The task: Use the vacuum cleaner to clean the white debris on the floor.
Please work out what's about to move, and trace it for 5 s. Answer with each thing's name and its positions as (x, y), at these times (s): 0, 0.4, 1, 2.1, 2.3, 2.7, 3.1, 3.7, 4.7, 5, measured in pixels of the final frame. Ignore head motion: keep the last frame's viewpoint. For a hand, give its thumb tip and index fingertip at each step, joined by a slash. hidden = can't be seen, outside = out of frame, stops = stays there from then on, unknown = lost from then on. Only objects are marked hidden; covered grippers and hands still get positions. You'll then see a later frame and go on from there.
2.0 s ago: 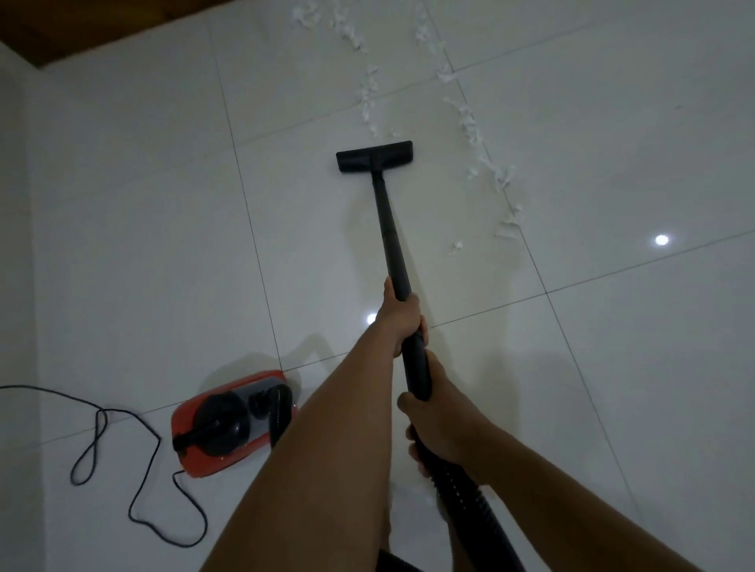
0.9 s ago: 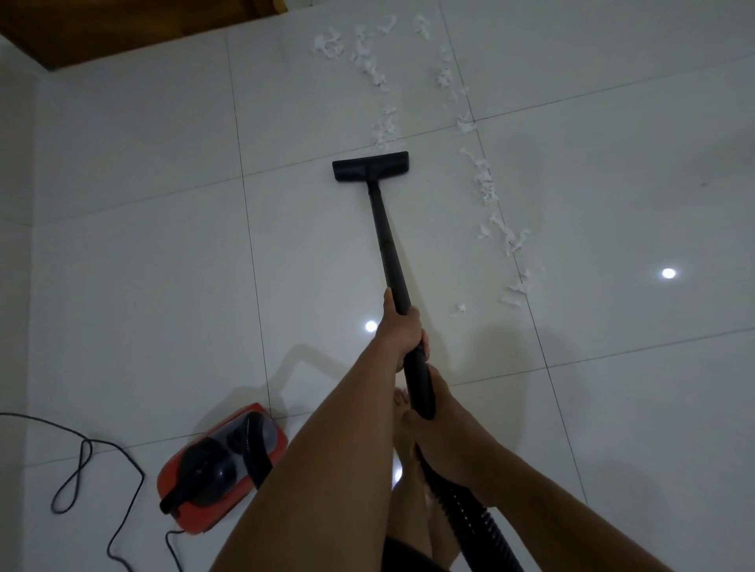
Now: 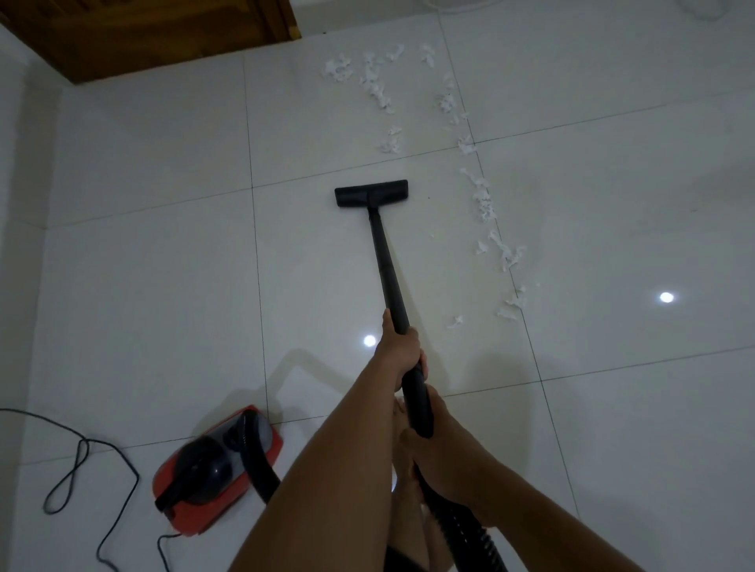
black vacuum wand with floor nozzle: (394, 300) (397, 290) (386, 230) (394, 180) (397, 197) (387, 177) (368, 132) (344, 97) (327, 115) (311, 122)
left hand: (412, 334)/(390, 311) (414, 323)/(390, 300) (403, 268)/(386, 249) (410, 218)/(389, 204) (414, 232)/(392, 217) (403, 214)/(381, 201) (384, 171)/(367, 162) (363, 134)/(347, 127) (340, 149)/(336, 141) (326, 160)/(321, 152)
right hand: (402, 431)/(411, 381) (398, 408)/(416, 352) (394, 332)/(404, 281) (404, 258)/(407, 227) (410, 279)/(415, 254) (396, 248)/(399, 221) (381, 189)/(383, 163) (347, 157)/(357, 138) (308, 185)/(323, 153) (288, 196)/(303, 167)

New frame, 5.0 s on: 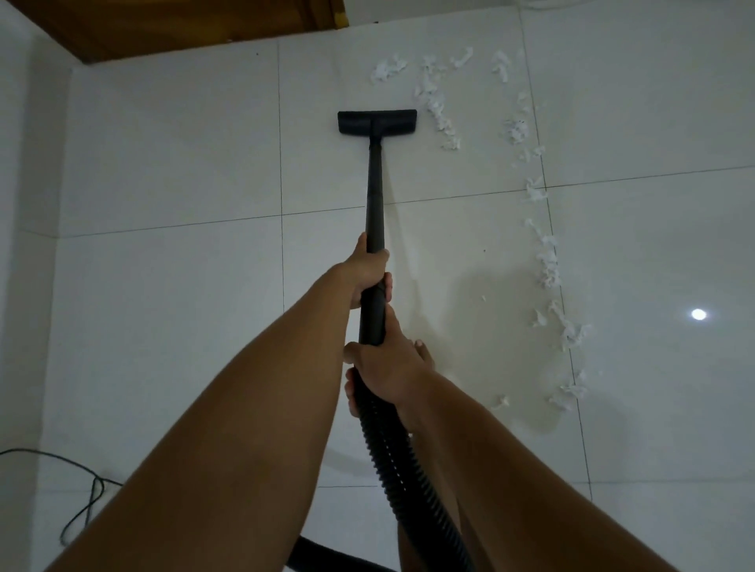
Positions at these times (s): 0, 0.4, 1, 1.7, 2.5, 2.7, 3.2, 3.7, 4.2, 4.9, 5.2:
black vacuum wand with floor nozzle: (375, 224) (383, 230) (392, 181) (403, 187) (392, 131) (395, 149) (400, 198) (377, 131) (372, 73) (383, 136) (406, 204)
left hand: (386, 260)/(377, 239) (401, 266)/(381, 244) (406, 222)/(388, 201) (416, 225)/(396, 206) (405, 172)/(387, 155) (409, 187)/(390, 169) (415, 230)/(392, 210) (392, 170)/(372, 153) (385, 117)/(369, 104) (398, 179)/(382, 162) (420, 244)/(398, 223)
right hand: (345, 357)/(363, 300) (373, 362)/(381, 314) (378, 288)/(387, 265) (395, 290)/(409, 256) (390, 218)/(396, 201) (393, 237)/(401, 217) (401, 293)/(408, 265) (376, 211)/(380, 192) (364, 145)/(367, 134) (386, 223)/(389, 207) (413, 314)/(409, 292)

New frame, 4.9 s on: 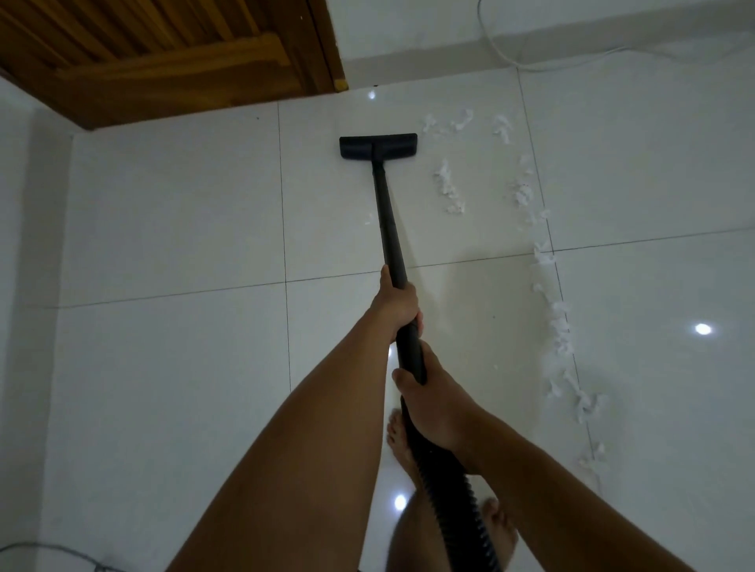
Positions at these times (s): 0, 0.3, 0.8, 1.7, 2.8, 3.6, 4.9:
black vacuum wand with floor nozzle: (393, 255) (420, 333) (492, 448) (516, 464) (509, 376) (488, 209) (498, 245)
red and black vacuum canister: hidden hidden outside (239, 562) stops
left hand: (409, 289)/(390, 266) (434, 363)/(409, 334) (502, 477)/(472, 436) (520, 486)/(493, 445) (516, 402)/(484, 366) (493, 248)/(466, 227) (506, 279)/(476, 254)
right hand: (402, 368)/(403, 338) (436, 478)/(429, 441) outside outside (538, 541)/(536, 472) (501, 311)/(502, 284) (521, 359)/(517, 329)

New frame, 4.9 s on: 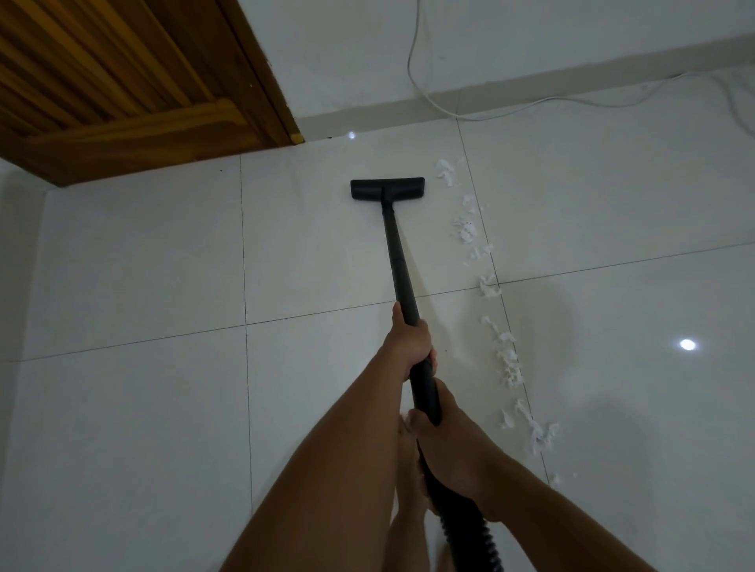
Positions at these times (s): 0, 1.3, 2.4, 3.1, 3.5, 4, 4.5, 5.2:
black vacuum wand with floor nozzle: (405, 296) (380, 222) (420, 400) outside outside outside outside outside
left hand: (421, 325)/(397, 301) (394, 249)/(374, 235) (437, 426)/(419, 399) outside/(452, 561) outside outside outside outside
right hand: (412, 408)/(417, 377) (379, 304)/(381, 294) (438, 569)/(440, 511) outside outside outside outside outside

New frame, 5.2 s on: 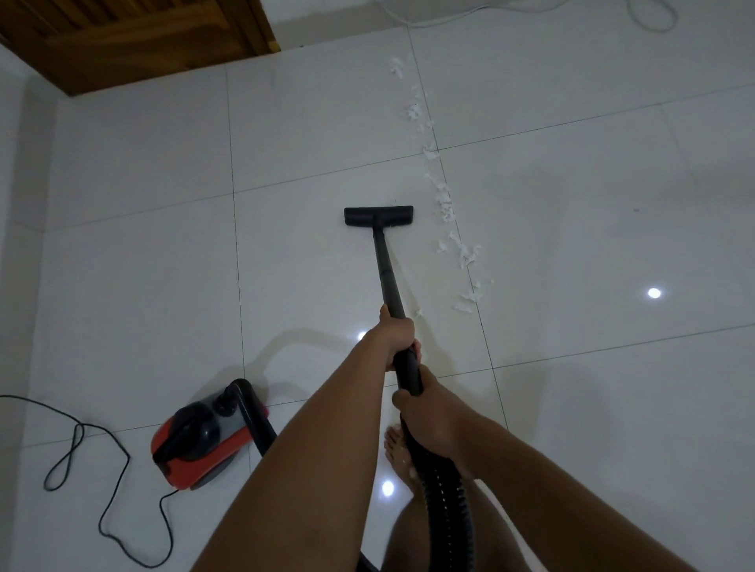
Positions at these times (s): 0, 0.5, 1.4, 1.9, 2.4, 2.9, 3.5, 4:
black vacuum wand with floor nozzle: (392, 296) (391, 228) (406, 231) (405, 294) (394, 285) (390, 235) (391, 223) (389, 263)
red and black vacuum canister: (206, 438) (212, 411) (202, 429) (202, 429) (202, 429) (216, 404) stops
left hand: (406, 331)/(391, 308) (405, 265)/(394, 250) (416, 269)/(412, 267) (419, 334)/(407, 312) (412, 325)/(404, 306) (407, 272)/(394, 256) (407, 254)/(392, 240) (406, 293)/(391, 276)
right hand: (400, 393)/(402, 366) (402, 302)/(399, 293) (414, 301)/(406, 311) (414, 394)/(411, 379) (402, 380)/(401, 365) (399, 312)/(400, 298) (399, 306)/(400, 291) (398, 346)/(399, 330)

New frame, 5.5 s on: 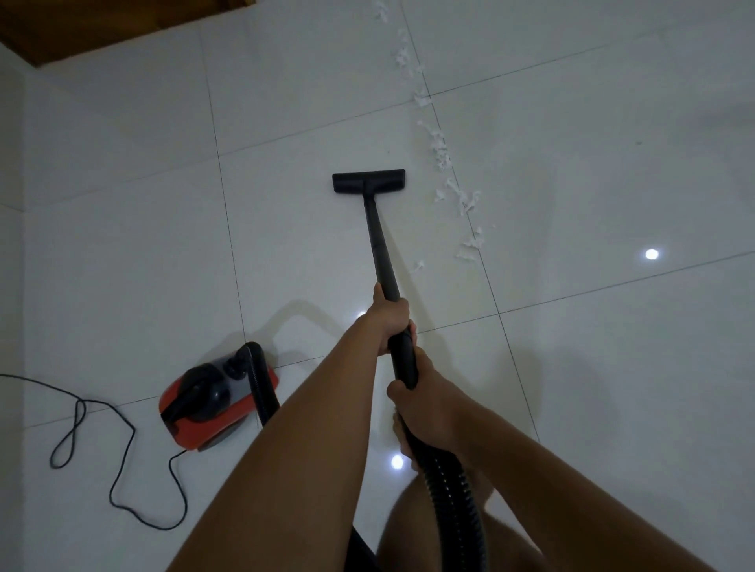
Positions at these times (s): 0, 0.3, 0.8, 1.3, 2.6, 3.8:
black vacuum wand with floor nozzle: (386, 276) (392, 326) (403, 446) (332, 496) (230, 516) (271, 435)
red and black vacuum canister: (216, 397) (218, 440) (219, 547) outside (60, 571) (114, 464)
left hand: (403, 308)/(382, 285) (410, 356)/(386, 325) (425, 476)/(403, 434) (353, 526)/(346, 478) (245, 529)/(252, 472) (276, 458)/(290, 413)
right hand: (392, 386)/(399, 337) (407, 456)/(405, 399) outside/(435, 540) outside outside (161, 535)/(213, 502)

